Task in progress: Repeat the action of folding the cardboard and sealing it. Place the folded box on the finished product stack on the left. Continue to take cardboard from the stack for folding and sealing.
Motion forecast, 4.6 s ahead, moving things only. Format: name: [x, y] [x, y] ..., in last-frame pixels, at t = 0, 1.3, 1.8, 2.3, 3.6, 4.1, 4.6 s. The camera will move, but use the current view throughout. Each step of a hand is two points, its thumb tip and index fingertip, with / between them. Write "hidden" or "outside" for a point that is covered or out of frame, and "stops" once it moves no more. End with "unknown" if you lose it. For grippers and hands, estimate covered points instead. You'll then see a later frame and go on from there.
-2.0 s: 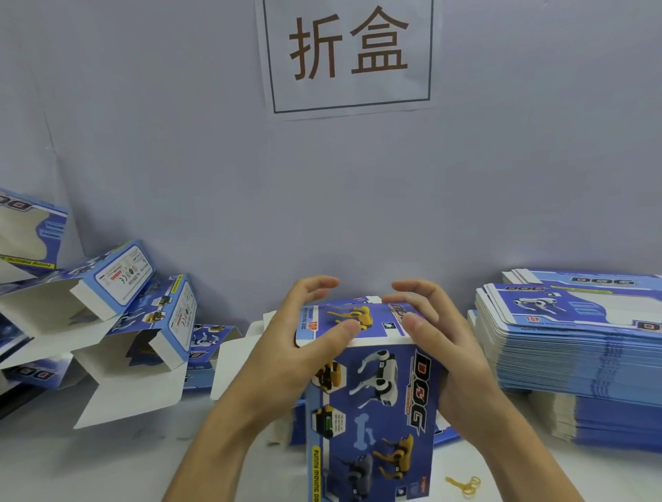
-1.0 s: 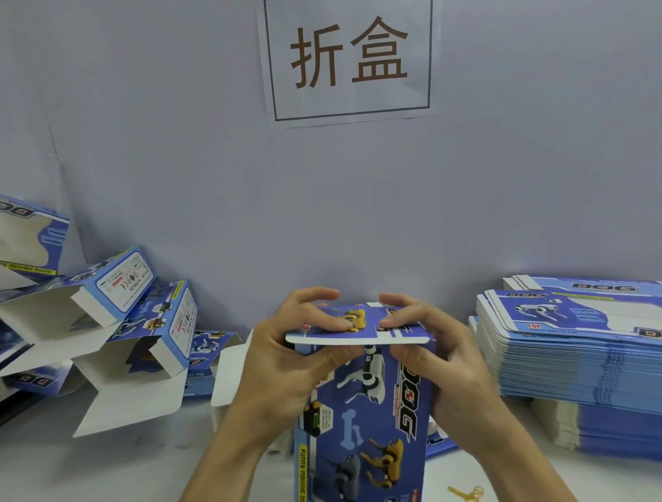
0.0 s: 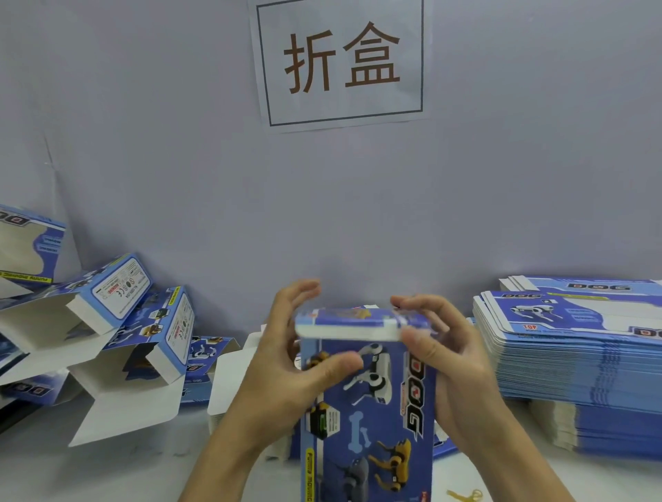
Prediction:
blue robot dog toy box: [366, 409] [50, 246] stops
blue robot dog toy box: hidden [335, 322] [358, 316] [360, 353] [363, 324] [408, 297] [456, 268]
left hand: [370, 358]/[325, 284] [334, 349]/[328, 343] [298, 277]/[286, 271] [352, 285]/[387, 299] [320, 295]/[318, 306] unknown
right hand: [403, 332]/[401, 312] [398, 322]/[382, 336] [431, 320]/[420, 279] [399, 278]/[378, 285] [427, 311]/[429, 277] unknown

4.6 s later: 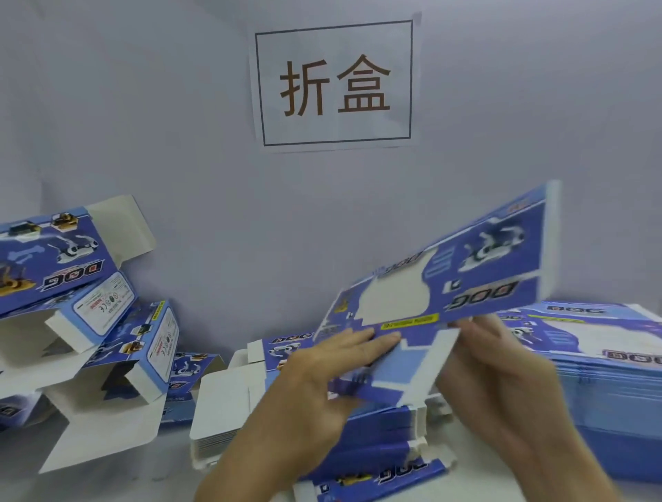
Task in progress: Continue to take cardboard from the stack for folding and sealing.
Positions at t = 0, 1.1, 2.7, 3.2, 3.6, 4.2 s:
blue robot dog toy box: [440, 295] [395, 325] [362, 347] [383, 353] [364, 373] [346, 388]
left hand: [385, 395]/[419, 338] [335, 328]/[361, 266] [315, 261]/[301, 243] [396, 300]/[370, 274] [339, 299]/[349, 301] [293, 299]/[303, 267]
right hand: [464, 330]/[420, 296] [378, 355]/[420, 256] [347, 379]/[366, 323] [446, 288]/[419, 271] [406, 292]/[387, 262] [384, 310]/[421, 251]

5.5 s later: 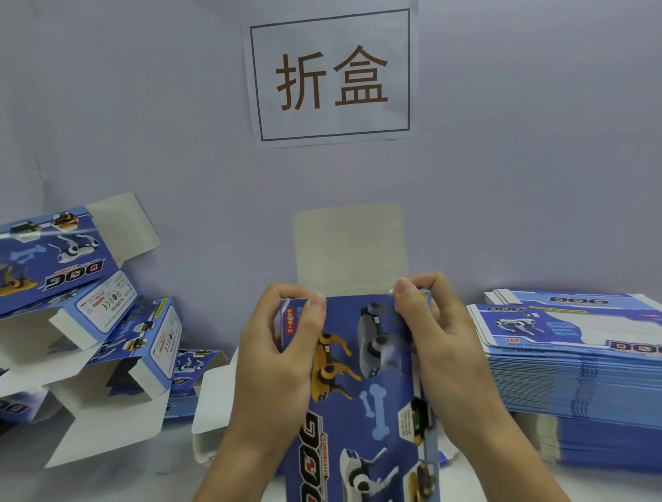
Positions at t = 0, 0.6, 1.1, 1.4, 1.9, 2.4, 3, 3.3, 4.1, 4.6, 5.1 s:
blue robot dog toy box: [360, 398] [360, 404] [360, 395] [364, 396] [361, 397] [365, 399] [368, 400] [368, 402] [355, 401] [361, 402] [250, 295]
left hand: [331, 292]/[319, 312] [315, 283]/[306, 287] [349, 315]/[336, 288] [331, 297]/[334, 298] [330, 311]/[327, 291] [307, 300]/[327, 295] [305, 284]/[322, 293] [304, 297]/[325, 300] [281, 288]/[317, 290] [326, 315]/[329, 313] [154, 282]/[141, 302]
right hand: [396, 273]/[394, 305] [414, 308]/[401, 276] [407, 295]/[395, 283] [408, 299]/[397, 289] [405, 310]/[400, 299] [403, 300]/[392, 295] [391, 291]/[381, 294] [405, 298]/[379, 291] [401, 316]/[392, 308] [410, 303]/[391, 313] [370, 279]/[359, 327]

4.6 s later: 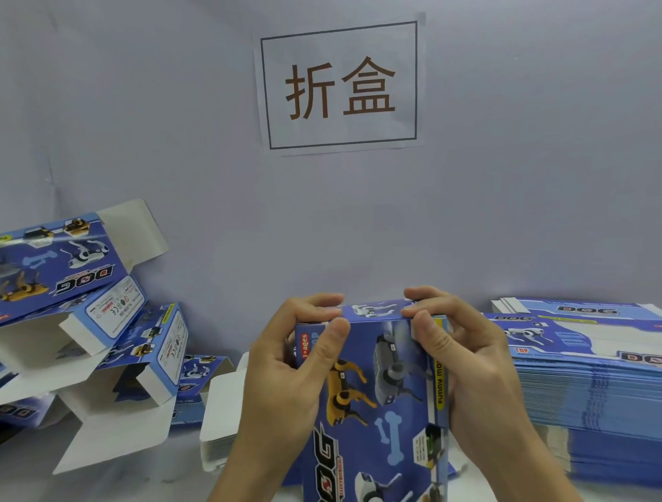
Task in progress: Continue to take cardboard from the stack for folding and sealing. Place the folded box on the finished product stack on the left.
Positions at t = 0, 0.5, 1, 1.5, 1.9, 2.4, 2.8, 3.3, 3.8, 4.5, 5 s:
blue robot dog toy box: [374, 412] [260, 303] [442, 318] [370, 406] [383, 419] [363, 425] [374, 420] [371, 416] [378, 415] [424, 423] [29, 265]
left hand: [339, 324]/[341, 322] [169, 289]/[155, 309] [379, 335]/[337, 318] [344, 318]/[301, 262] [325, 306]/[345, 336] [294, 311]/[308, 304] [335, 329]/[339, 304] [355, 344]/[353, 321] [355, 334]/[346, 296] [376, 475]/[375, 389] [323, 404]/[305, 360]
right hand: [425, 314]/[403, 323] [383, 288]/[371, 336] [464, 290]/[485, 266] [380, 352]/[427, 263] [437, 299]/[395, 331] [402, 315]/[388, 323] [410, 344]/[396, 301] [421, 338]/[390, 299] [428, 325]/[407, 284] [510, 305]/[466, 302] [398, 354]/[385, 347]

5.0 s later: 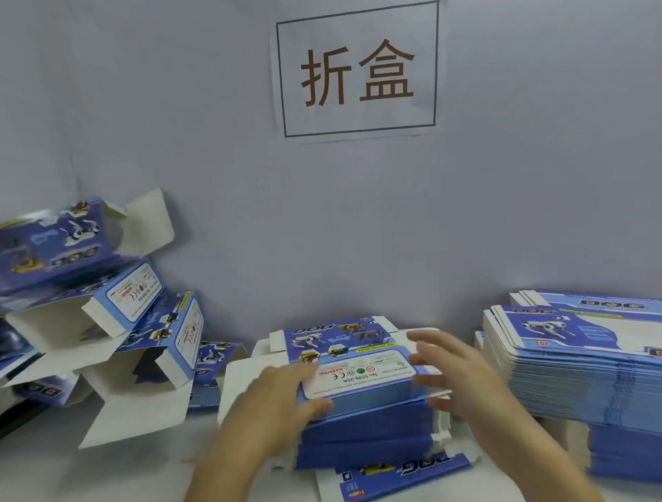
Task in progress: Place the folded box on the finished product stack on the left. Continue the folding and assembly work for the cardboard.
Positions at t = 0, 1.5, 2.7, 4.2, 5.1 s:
blue robot dog toy box: [346, 360] [386, 378] [387, 380] [390, 400] [397, 394]
left hand: [338, 392]/[319, 348] [340, 297]/[327, 279] [325, 286]/[287, 225] [354, 305]/[361, 289] [350, 284]/[357, 266]
right hand: [414, 344]/[401, 336] [472, 303]/[422, 293] [425, 324]/[429, 242] [426, 314]/[412, 292] [439, 297]/[420, 271]

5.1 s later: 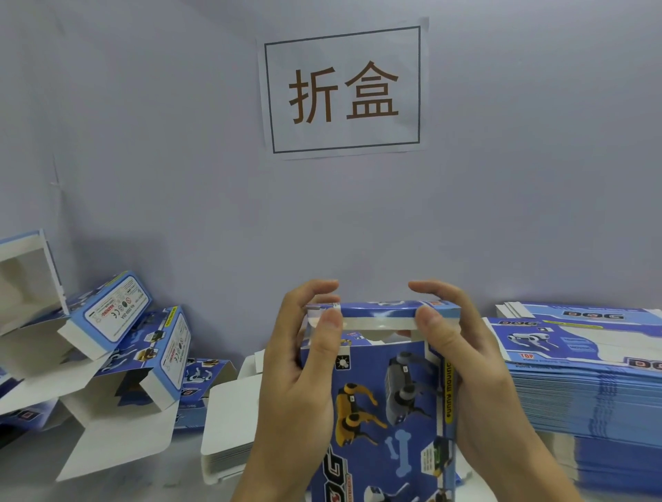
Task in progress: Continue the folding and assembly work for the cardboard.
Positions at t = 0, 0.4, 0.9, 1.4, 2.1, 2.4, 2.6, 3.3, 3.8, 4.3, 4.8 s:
left hand: [334, 304]/[341, 286] [330, 313]/[341, 314] [347, 329]/[352, 305] [340, 326]/[350, 321] [372, 361]/[360, 323] [381, 335]/[362, 319] [359, 335]/[352, 320] [361, 320]/[352, 302] [365, 343]/[362, 320] [336, 318]/[354, 315] [342, 320]/[357, 318]
right hand: [421, 316]/[404, 289] [425, 337]/[411, 328] [419, 343]/[401, 312] [411, 350]/[403, 324] [423, 346]/[409, 329] [427, 325]/[408, 321] [421, 322]/[404, 321] [416, 320]/[405, 314] [427, 333]/[415, 333] [413, 348]/[408, 327] [420, 349]/[408, 324]

